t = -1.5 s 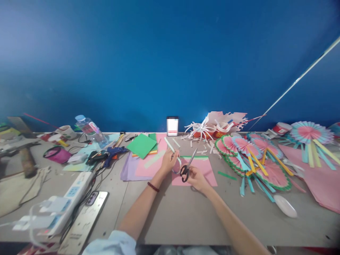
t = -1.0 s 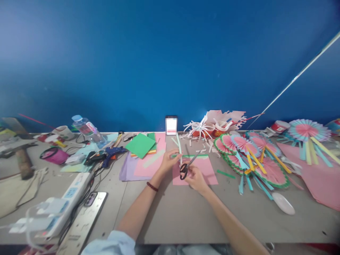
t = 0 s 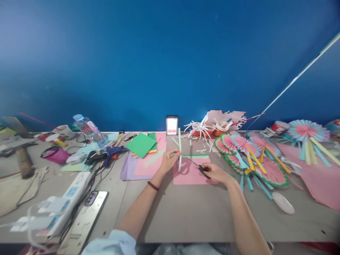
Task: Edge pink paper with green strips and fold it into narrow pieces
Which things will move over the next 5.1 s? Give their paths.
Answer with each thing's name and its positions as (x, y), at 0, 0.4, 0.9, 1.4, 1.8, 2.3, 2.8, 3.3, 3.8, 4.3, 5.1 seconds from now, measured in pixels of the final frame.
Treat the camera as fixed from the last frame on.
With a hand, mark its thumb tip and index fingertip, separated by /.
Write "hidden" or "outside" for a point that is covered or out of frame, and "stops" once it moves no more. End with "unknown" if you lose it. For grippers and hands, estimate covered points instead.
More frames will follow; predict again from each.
long green paper strip: (180, 140) (182, 141) (182, 142) (183, 143) (185, 144) (188, 145) stops
left hand: (181, 152)/(182, 154) (182, 153)/(182, 157) (183, 154)/(182, 157) (183, 154)/(182, 158) (185, 156)/(184, 159) (187, 157)/(185, 161) stops

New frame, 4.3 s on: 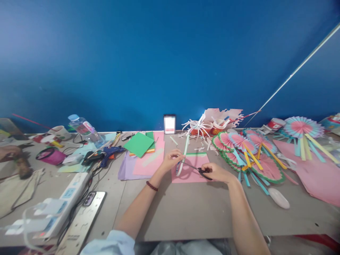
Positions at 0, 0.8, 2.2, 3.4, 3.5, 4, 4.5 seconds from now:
black-handled scissors: (199, 169) (199, 169) (205, 154) (183, 145) stops
roll of white double-sided tape: (180, 169) (179, 169) (171, 163) hidden hidden (142, 155) (142, 155)
long green paper strip: (187, 145) (187, 145) (172, 139) (156, 133) (156, 131) (164, 134) (182, 144)
left hand: (185, 157)/(183, 160) (186, 157)/(184, 160) (175, 145)/(173, 149) (157, 140)/(155, 141) (159, 141)/(156, 141) (168, 145)/(166, 143) (184, 157)/(181, 157)
right hand: (198, 175)/(204, 176) (199, 175)/(205, 176) (204, 156)/(204, 160) (186, 148)/(187, 148) (186, 148)/(187, 148) (186, 147)/(185, 147) (183, 136)/(181, 137)

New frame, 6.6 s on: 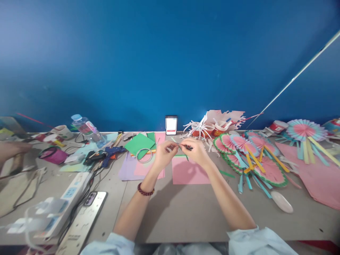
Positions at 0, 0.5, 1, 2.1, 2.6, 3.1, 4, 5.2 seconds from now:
long green paper strip: (181, 147) (179, 143) (175, 134) (165, 137) (178, 145) (193, 165) (185, 183) (184, 183)
white tape backing strip: hidden (184, 138) (198, 132) (193, 129) hidden hidden hidden hidden
left hand: (177, 148)/(178, 149) (177, 144)/(175, 146) (159, 136)/(157, 138) (161, 136)/(160, 139) (172, 144)/(170, 147) (175, 159)/(177, 159) (171, 196)/(174, 189) (172, 196)/(177, 189)
right hand: (181, 146)/(179, 148) (187, 138)/(187, 140) (211, 131)/(212, 133) (196, 127)/(194, 126) (178, 151)/(180, 145) (188, 160)/(188, 161) (179, 182)/(185, 183) unknown

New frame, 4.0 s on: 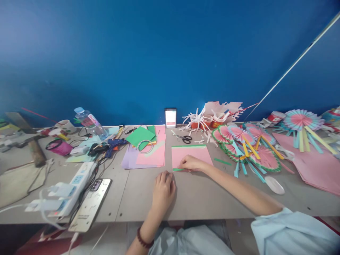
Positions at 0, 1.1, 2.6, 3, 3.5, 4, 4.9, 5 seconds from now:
left hand: (170, 182)/(173, 176) (172, 182)/(176, 175) (173, 182)/(175, 172) (175, 181)/(177, 171) (176, 182)/(179, 171) stops

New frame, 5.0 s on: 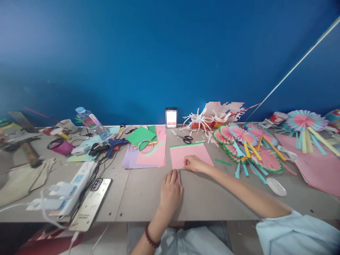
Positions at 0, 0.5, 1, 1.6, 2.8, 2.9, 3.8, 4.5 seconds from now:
left hand: (177, 183)/(180, 170) (178, 184)/(181, 171) (180, 182)/(183, 169) (185, 182)/(186, 169) (189, 183)/(186, 169) stops
right hand: (184, 169)/(185, 167) (187, 168)/(188, 167) (188, 169)/(188, 168) (188, 168)/(188, 168) (193, 168)/(194, 167) (193, 168)/(194, 167) (195, 167)/(198, 166) (202, 166)/(205, 165)

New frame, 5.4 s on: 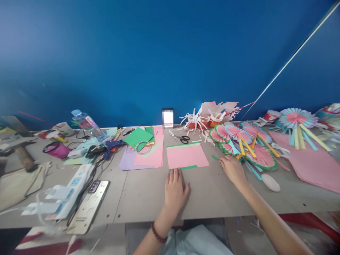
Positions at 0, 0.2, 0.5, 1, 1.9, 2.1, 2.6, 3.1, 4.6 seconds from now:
roll of white double-sided tape: (143, 147) (143, 147) (143, 147) (143, 147) (142, 148) (144, 144) (172, 151) (177, 161) (176, 157)
short green paper strip: (218, 160) (218, 160) (200, 164) (179, 162) (185, 159) (185, 156) (179, 154) (177, 156) (169, 151)
left hand: (185, 182)/(181, 169) (184, 182)/(181, 169) (185, 173)/(185, 169) (177, 163)/(179, 165) (145, 151)/(146, 151) (146, 149)/(147, 148) (176, 153)/(174, 154) (179, 158)/(180, 159) (173, 156)/(171, 158)
right hand: (221, 161)/(220, 163) (220, 160)/(218, 162) (200, 164)/(198, 165) (182, 165)/(178, 158) (185, 157)/(187, 157) (185, 157)/(187, 157) (181, 155)/(182, 150) (178, 156)/(180, 154) (176, 161)/(178, 154)

